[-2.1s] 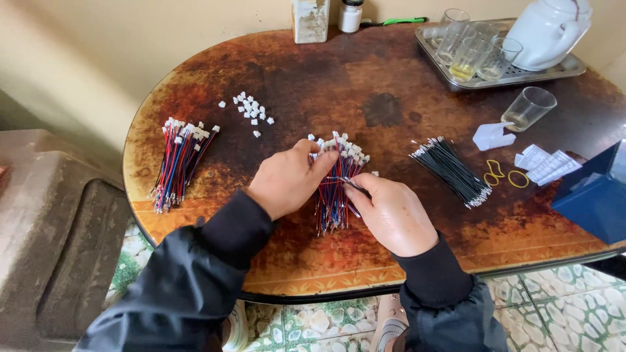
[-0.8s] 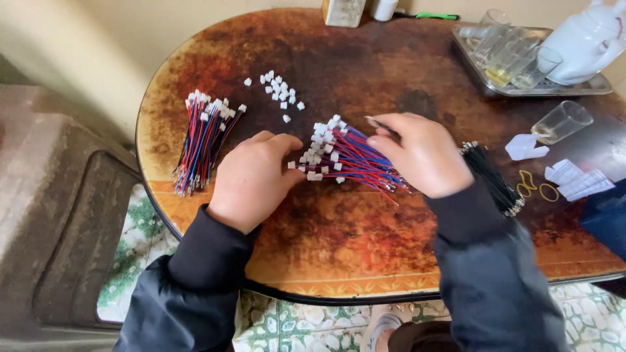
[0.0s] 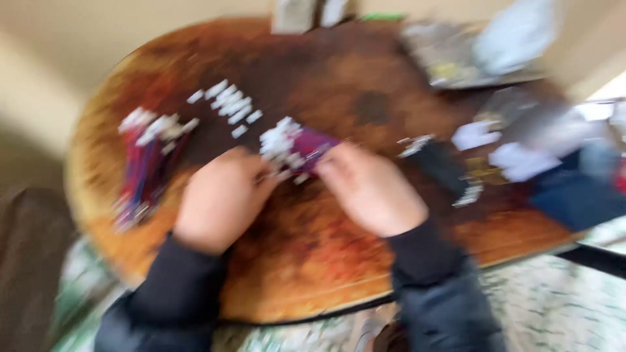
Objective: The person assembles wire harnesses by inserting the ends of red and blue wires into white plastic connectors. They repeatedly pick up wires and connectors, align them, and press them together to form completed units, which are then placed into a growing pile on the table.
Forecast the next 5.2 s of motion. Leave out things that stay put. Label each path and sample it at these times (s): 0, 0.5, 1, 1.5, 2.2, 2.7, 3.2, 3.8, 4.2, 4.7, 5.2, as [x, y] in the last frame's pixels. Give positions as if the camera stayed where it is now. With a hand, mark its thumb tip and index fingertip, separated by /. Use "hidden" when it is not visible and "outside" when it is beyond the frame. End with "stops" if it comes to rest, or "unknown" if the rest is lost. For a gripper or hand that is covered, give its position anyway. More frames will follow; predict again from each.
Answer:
small bunch of black wires: [334, 172] [330, 157] [333, 160] [335, 162] [327, 173] [325, 175] [329, 173] [318, 174] [318, 174] [313, 179] [402, 118]
red and blue wire harness with white connector: [303, 164] [294, 149] [294, 145] [298, 159] [299, 175] [298, 178] [299, 178] [297, 178] [299, 181] [296, 184] [332, 223]
left hand: [272, 182]/[265, 182] [261, 160]/[258, 149] [254, 151]/[260, 141] [273, 161]/[279, 154] [282, 176]/[292, 171] [282, 177]/[291, 172] [281, 179]/[290, 173] [281, 178]/[288, 173] [285, 181]/[293, 178] [288, 182]/[295, 181] [287, 214]/[290, 208]
right hand: [319, 164]/[318, 159] [317, 160]/[319, 159] [322, 157]/[320, 151] [316, 169]/[316, 163] [312, 173]/[313, 169] [312, 176]/[314, 171] [313, 178]/[312, 177] [308, 180]/[308, 178] [310, 178]/[311, 174] [303, 182]/[302, 183] [396, 127]/[381, 129]

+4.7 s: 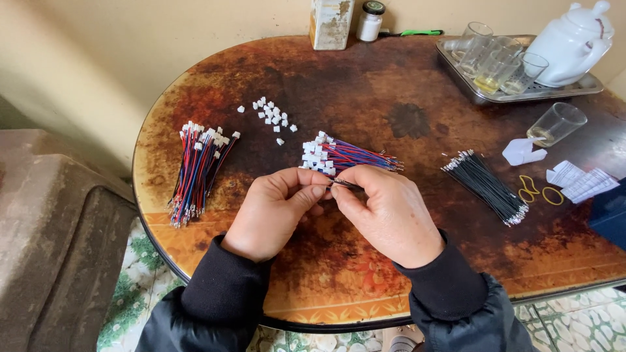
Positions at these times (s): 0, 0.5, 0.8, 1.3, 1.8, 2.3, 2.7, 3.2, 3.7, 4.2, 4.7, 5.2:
small bunch of black wires: [348, 185] [440, 127] [403, 145] [372, 171] [369, 172] [365, 175] [367, 175] [365, 174] [359, 173] [358, 177] stops
red and blue wire harness with white connector: [331, 190] [364, 229] stops
red and blue wire harness with white connector: hidden hidden [348, 184] [343, 183] [343, 179] [341, 180] [341, 180] [337, 182] [336, 183] [337, 184] [336, 186] [336, 191]
left hand: [323, 187]/[330, 187] [320, 219]/[323, 213] [314, 194]/[311, 183] [320, 188]/[315, 189] [325, 184]/[327, 178] [329, 185]/[333, 170] [330, 182]/[332, 179] [321, 181]/[324, 175] [322, 183]/[324, 169] [325, 182]/[325, 169] [326, 183]/[328, 171] [329, 189]/[331, 178]
right hand: [338, 187]/[337, 188] [434, 135]/[417, 137] [398, 155]/[397, 164] [364, 179]/[357, 172] [360, 176]/[356, 175] [348, 183]/[350, 188] [350, 184]/[350, 181] [348, 181]/[351, 186] [349, 182]/[353, 187] [347, 178]/[347, 185] [349, 180]/[347, 187] [348, 185]/[340, 188]

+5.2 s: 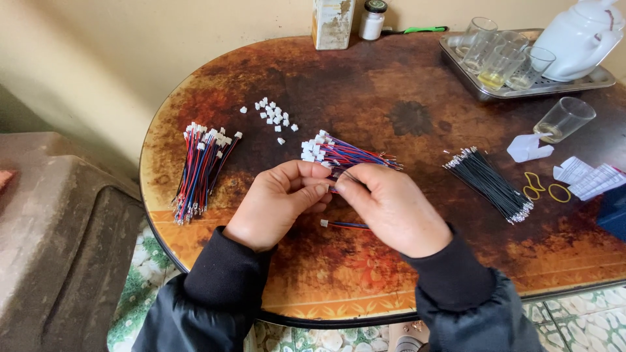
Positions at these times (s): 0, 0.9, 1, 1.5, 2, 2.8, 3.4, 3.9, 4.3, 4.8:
small bunch of black wires: [351, 178] [376, 153] [374, 156] [356, 177] [352, 179] [363, 170] [360, 173] [360, 178] stops
red and blue wire harness with white connector: [334, 189] [347, 211] stops
red and blue wire harness with white connector: hidden hidden [350, 173] [343, 178] [338, 179] [339, 178] [338, 179] stops
left hand: [325, 187]/[328, 176] [327, 174]/[326, 164] [327, 175]/[327, 165] [332, 183]/[333, 177] [331, 183]/[335, 178] [325, 173]/[332, 175] [324, 175]/[333, 175] [324, 182]/[333, 179] stops
right hand: [343, 182]/[336, 185] [380, 161]/[378, 167] [376, 166]/[372, 168] [355, 179]/[349, 179] [347, 179]/[339, 184] [352, 172]/[347, 172] [348, 175]/[344, 177] [349, 178]/[346, 184] stops

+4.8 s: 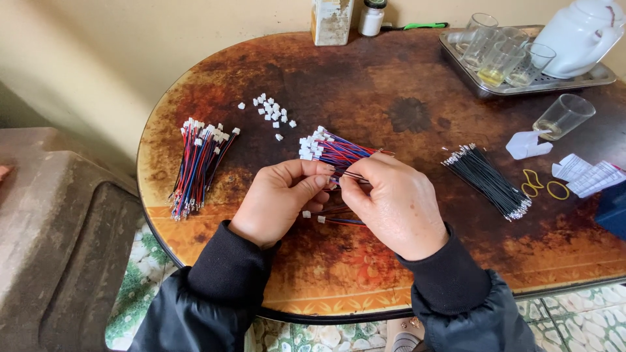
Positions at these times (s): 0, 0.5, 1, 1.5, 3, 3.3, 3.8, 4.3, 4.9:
small bunch of black wires: [354, 176] [356, 174] [350, 175] [402, 130] [359, 172] [367, 165] [360, 169] [350, 174] [379, 137]
red and blue wire harness with white connector: [335, 180] [336, 180] [335, 181] [358, 222] stops
red and blue wire harness with white connector: hidden hidden hidden hidden [338, 171] [338, 174] [336, 174] [333, 179] [354, 230]
left hand: [326, 178]/[331, 176] [325, 178]/[332, 175] [329, 181]/[334, 178] [318, 201]/[319, 195] [329, 170]/[332, 173] [326, 173]/[331, 169] [325, 172]/[333, 167] [327, 176]/[333, 176] [312, 169]/[312, 156]
right hand: [348, 173]/[346, 178] [348, 174]/[347, 180] [341, 174]/[342, 183] [396, 143]/[387, 145] [341, 176]/[343, 175] [349, 171]/[347, 167] [347, 172]/[349, 174] [339, 175]/[341, 181] [380, 145]/[381, 149]

